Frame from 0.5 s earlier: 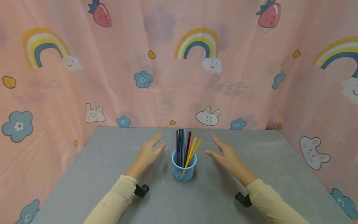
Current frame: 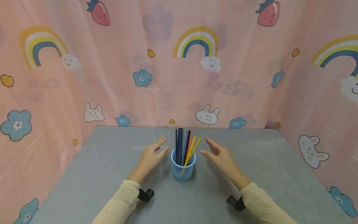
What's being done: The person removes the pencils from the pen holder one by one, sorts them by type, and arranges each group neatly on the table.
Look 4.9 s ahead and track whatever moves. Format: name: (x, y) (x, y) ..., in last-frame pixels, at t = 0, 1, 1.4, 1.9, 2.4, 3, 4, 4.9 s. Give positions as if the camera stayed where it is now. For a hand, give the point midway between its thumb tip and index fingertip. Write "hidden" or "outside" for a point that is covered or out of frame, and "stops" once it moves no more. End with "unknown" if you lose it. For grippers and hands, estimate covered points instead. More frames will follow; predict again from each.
yellow pencil with blue eraser: (191, 156) (191, 156) (191, 156) (191, 156) (191, 156) (191, 156) (196, 146) (205, 134)
left hand: (173, 142) (177, 148) (179, 150) stops
right hand: (207, 143) (204, 145) (203, 145) (202, 145) (201, 145) (200, 144) (204, 133) (214, 122)

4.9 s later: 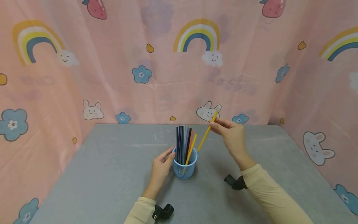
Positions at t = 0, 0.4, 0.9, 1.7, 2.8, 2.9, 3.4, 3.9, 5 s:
yellow pencil with blue eraser: (207, 133) (213, 134) (212, 143) (211, 151) (210, 160) (210, 161) (210, 162) stops
right hand: (216, 120) (220, 121) (219, 128) (216, 136) (213, 146) (213, 146) (213, 149) (211, 150) (210, 139)

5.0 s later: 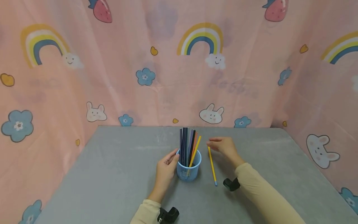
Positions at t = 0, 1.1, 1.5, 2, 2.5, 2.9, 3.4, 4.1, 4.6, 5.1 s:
yellow pencil with blue eraser: (194, 156) (194, 156) (194, 156) (195, 156) (195, 156) (197, 152) (200, 147) (206, 137) (218, 140) (221, 146)
right hand: (213, 141) (205, 139) (203, 137) (201, 138) (203, 139) (205, 135) (208, 128) (214, 118) (224, 119) (226, 125)

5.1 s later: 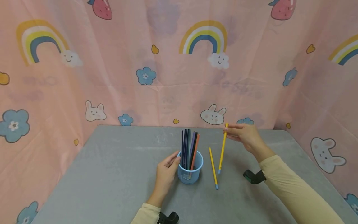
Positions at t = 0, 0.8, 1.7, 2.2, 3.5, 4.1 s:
yellow pencil with blue eraser: (223, 148) (224, 158) (224, 164) (223, 165) (221, 167) (220, 167)
right hand: (229, 127) (227, 136) (224, 143) (224, 145) (221, 149) (220, 150)

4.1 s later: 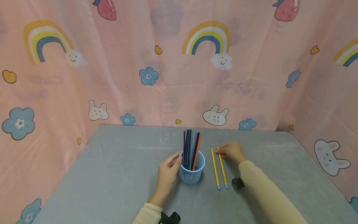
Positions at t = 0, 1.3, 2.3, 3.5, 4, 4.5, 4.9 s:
orange pencil with yellow eraser: (196, 156) (196, 156) (196, 156) (197, 156) (198, 154) (205, 142) (210, 138)
right hand: (222, 150) (217, 144) (207, 143) (203, 141) (206, 138) (212, 126) (218, 121)

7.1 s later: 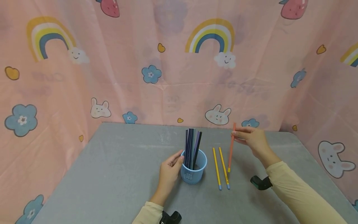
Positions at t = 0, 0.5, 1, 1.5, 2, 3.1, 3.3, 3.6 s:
orange pencil with yellow eraser: (232, 147) (233, 154) (232, 159) (231, 163) (231, 166) stops
right hand: (237, 130) (236, 135) (234, 142) (232, 146) (232, 149) (232, 153) stops

